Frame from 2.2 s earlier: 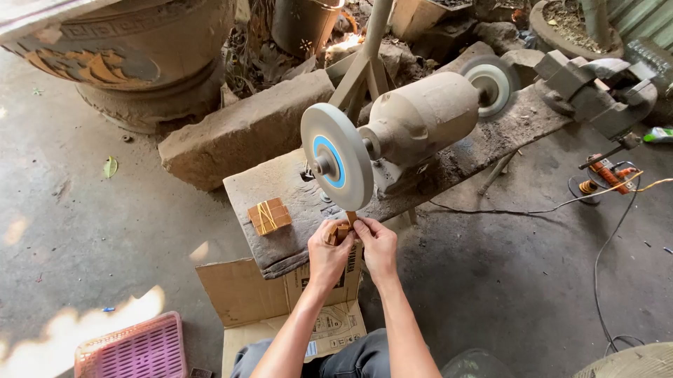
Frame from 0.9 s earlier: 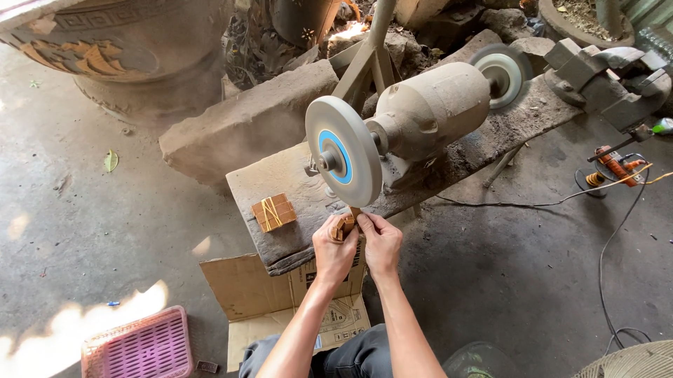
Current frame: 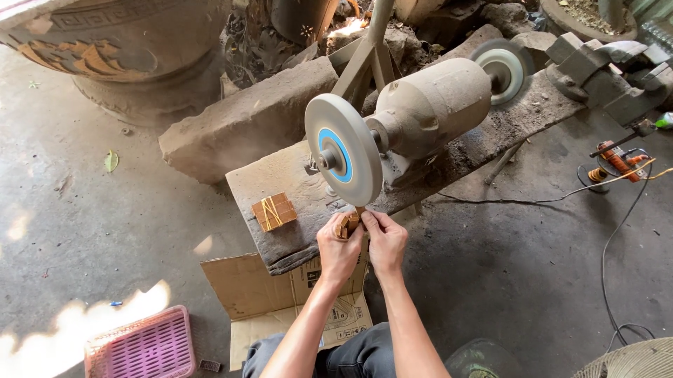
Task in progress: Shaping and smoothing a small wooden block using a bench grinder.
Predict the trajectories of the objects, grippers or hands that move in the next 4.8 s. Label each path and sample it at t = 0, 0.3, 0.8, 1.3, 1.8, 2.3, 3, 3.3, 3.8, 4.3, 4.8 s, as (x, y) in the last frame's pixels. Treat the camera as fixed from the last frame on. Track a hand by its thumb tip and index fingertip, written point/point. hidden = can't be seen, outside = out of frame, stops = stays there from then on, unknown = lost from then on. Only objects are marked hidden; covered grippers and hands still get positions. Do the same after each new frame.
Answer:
bunch of small wooden blocks: (346, 226) (333, 230) (327, 228) (319, 216) (318, 222) (327, 221) (329, 220) (326, 223) (329, 233) (325, 227) (328, 219)
small wooden block: (360, 212) (347, 215) (362, 217) (344, 205) (341, 209) (353, 213) (356, 214) (353, 209) (353, 214) (365, 220) (365, 210)
left hand: (361, 224)/(361, 211) (350, 231)/(350, 220) (351, 231)/(349, 224) (343, 208)/(338, 210) (336, 219)/(334, 217) (353, 219)/(348, 220) (357, 216)/(352, 220) (352, 221)/(346, 226) (353, 235)/(348, 234) (348, 226)/(344, 223) (352, 215)/(345, 216)
right hand: (363, 212)/(362, 210) (349, 218)/(350, 216) (362, 217)/(363, 218) (352, 205)/(354, 204) (348, 207)/(347, 207) (358, 219)/(354, 205) (353, 222)/(352, 199) (349, 229)/(348, 203) (353, 226)/(352, 219) (367, 226)/(364, 221) (370, 213)/(369, 210)

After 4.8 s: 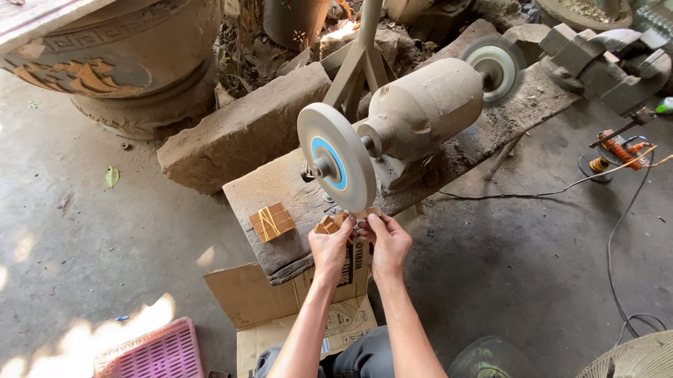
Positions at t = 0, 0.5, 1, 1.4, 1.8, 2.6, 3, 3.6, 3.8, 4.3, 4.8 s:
bunch of small wooden blocks: (330, 224) (323, 227) (330, 222) (325, 224) (323, 226) (324, 233) (327, 233) (341, 228) (344, 228) (342, 227) (348, 225)
small wooden block: (367, 213) (350, 213) (358, 214) (351, 212) (350, 215) (377, 224) stops
left hand: (353, 219)/(347, 220) (343, 225)/(332, 211) (354, 219)/(349, 220) (349, 221)/(342, 221) (347, 226)/(340, 226) (342, 224)/(343, 230) (353, 223)/(355, 224) (364, 232)/(358, 223) (365, 229)/(361, 220) (357, 225)/(360, 217) (360, 223)/(364, 216)
right hand: (371, 217)/(371, 214) (354, 214)/(354, 215) (359, 219)/(355, 205) (353, 224)/(352, 205) (349, 230)/(347, 209) (375, 221)/(376, 220) (351, 232)/(350, 228) (368, 219)/(364, 216) (365, 217)/(363, 214) (358, 213)/(357, 211) (361, 212)/(361, 211)

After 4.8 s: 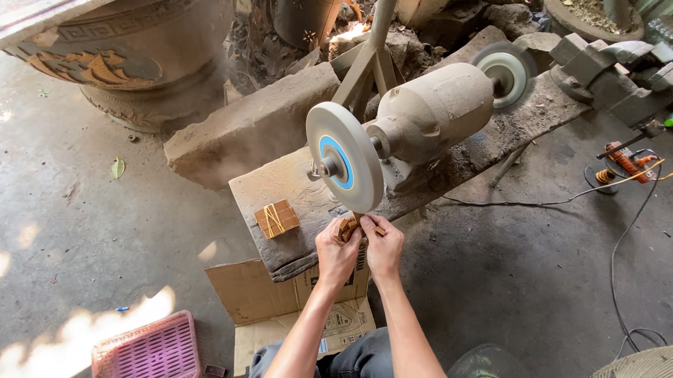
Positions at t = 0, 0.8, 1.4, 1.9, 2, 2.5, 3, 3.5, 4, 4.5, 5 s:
bunch of small wooden blocks: (346, 229) (346, 229) (334, 234) (318, 224) (325, 222) (322, 231) (331, 224) (331, 227) (320, 232) stops
small wooden block: (380, 231) (379, 231) (386, 227) (381, 222) (386, 221) (374, 223) (371, 225) (369, 227) (366, 229) (369, 232) (375, 227)
small wooden block: (357, 217) (358, 219) (361, 222) (345, 210) (351, 212) (347, 216) (358, 218) (357, 219) (346, 217) (349, 218) (350, 227)
left hand: (359, 227)/(362, 221) (358, 229)/(363, 224) (356, 235)/(342, 226) (340, 218)/(338, 221) (347, 216)/(344, 219) (343, 223)/(340, 223) (359, 221)/(352, 220) (357, 223)/(350, 222) (347, 232)/(341, 232) (345, 235)/(340, 238) (344, 230)/(341, 225)
right hand: (360, 216)/(360, 215) (361, 216)/(362, 216) (365, 220)/(368, 223) (355, 213)/(359, 214) (365, 210)/(368, 211) (352, 215)/(354, 214) (364, 215)/(358, 209) (363, 219)/(358, 211) (351, 230)/(347, 215) (352, 228)/(350, 219) (359, 228)/(361, 221)

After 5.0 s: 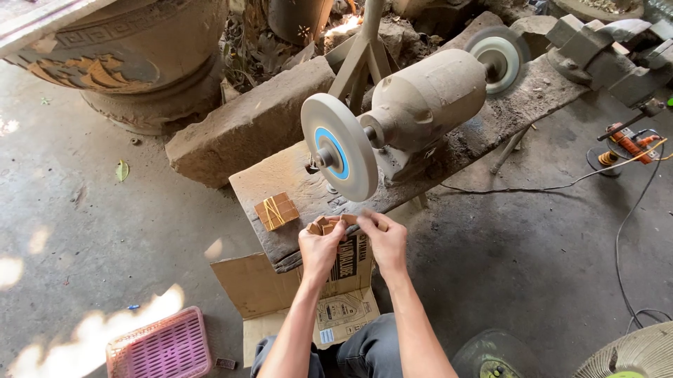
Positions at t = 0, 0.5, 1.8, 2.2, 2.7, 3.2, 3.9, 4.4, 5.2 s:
bunch of small wooden blocks: (322, 225) (323, 215) (329, 218) (321, 226) (329, 228) (325, 227) (338, 220) stops
small wooden block: (350, 219) (350, 205) (356, 211) (349, 213) (361, 214) (364, 226) (377, 214) stops
left hand: (344, 222)/(342, 218) (346, 209)/(341, 207) (356, 214)/(351, 215) (346, 224)/(340, 226) (357, 227)/(350, 229) (345, 220)/(346, 219) (359, 223)/(359, 215) stops
right hand: (358, 220)/(360, 213) (356, 204)/(355, 208) (358, 214)/(357, 200) (353, 223)/(350, 208) (358, 216)/(354, 211) (349, 226)/(351, 227) (359, 213)/(360, 209) stops

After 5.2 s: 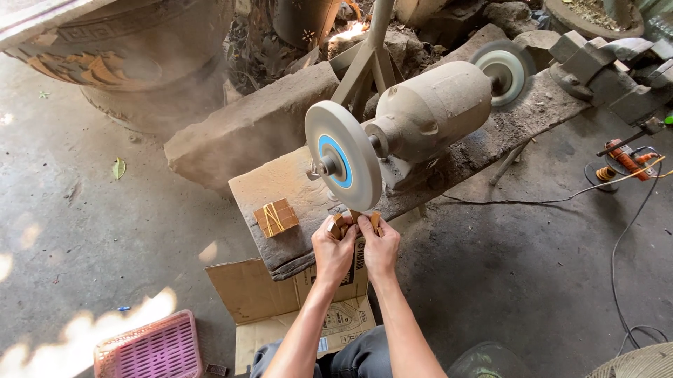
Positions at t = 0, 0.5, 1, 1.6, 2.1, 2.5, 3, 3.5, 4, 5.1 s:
bunch of small wooden blocks: (338, 226) (341, 225) (336, 227) (331, 239) (318, 225) (330, 221) (315, 226) (330, 224) (329, 224) (319, 229)
small wooden block: (375, 220) (377, 220) (374, 223) (371, 225) (378, 220) (390, 218) (362, 217) (376, 221) (375, 220) (368, 229)
small wooden block: (355, 215) (357, 215) (353, 217) (346, 225) (346, 213) (362, 216) (339, 213) (358, 218) (355, 219) (349, 228)
left hand: (355, 228)/(357, 223) (358, 228)/(360, 222) (356, 230)/(356, 226) (349, 236)/(347, 227) (339, 220)/(338, 218) (355, 216)/(352, 217) (330, 225)/(326, 214) (354, 222)/(349, 219) (353, 220)/(348, 220) (341, 226)/(341, 225)
right hand: (356, 216)/(359, 214) (361, 214)/(363, 212) (356, 218)/(358, 216) (355, 223)/(357, 223) (355, 213)/(359, 212) (369, 209)/(373, 210) (343, 214)/(348, 217) (356, 218)/(355, 220) (355, 221)/(355, 211) (348, 228)/(350, 222)

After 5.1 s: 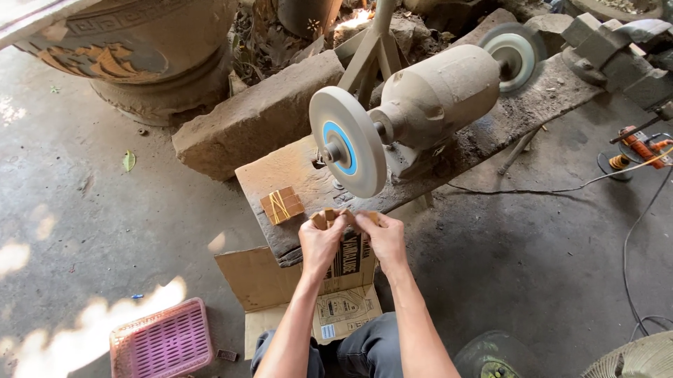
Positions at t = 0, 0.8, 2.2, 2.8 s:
small wooden block: (373, 218) (366, 206) (377, 209) (369, 213)
small wooden block: (354, 217) (345, 200) (357, 206) (352, 211)
left hand: (346, 216)/(346, 214) (337, 210)/(328, 199) (354, 213)/(350, 213) (349, 218)/(344, 221)
right hand: (353, 217)/(356, 212) (348, 201)/(352, 207) (359, 210)/(359, 201) (354, 213)/(351, 210)

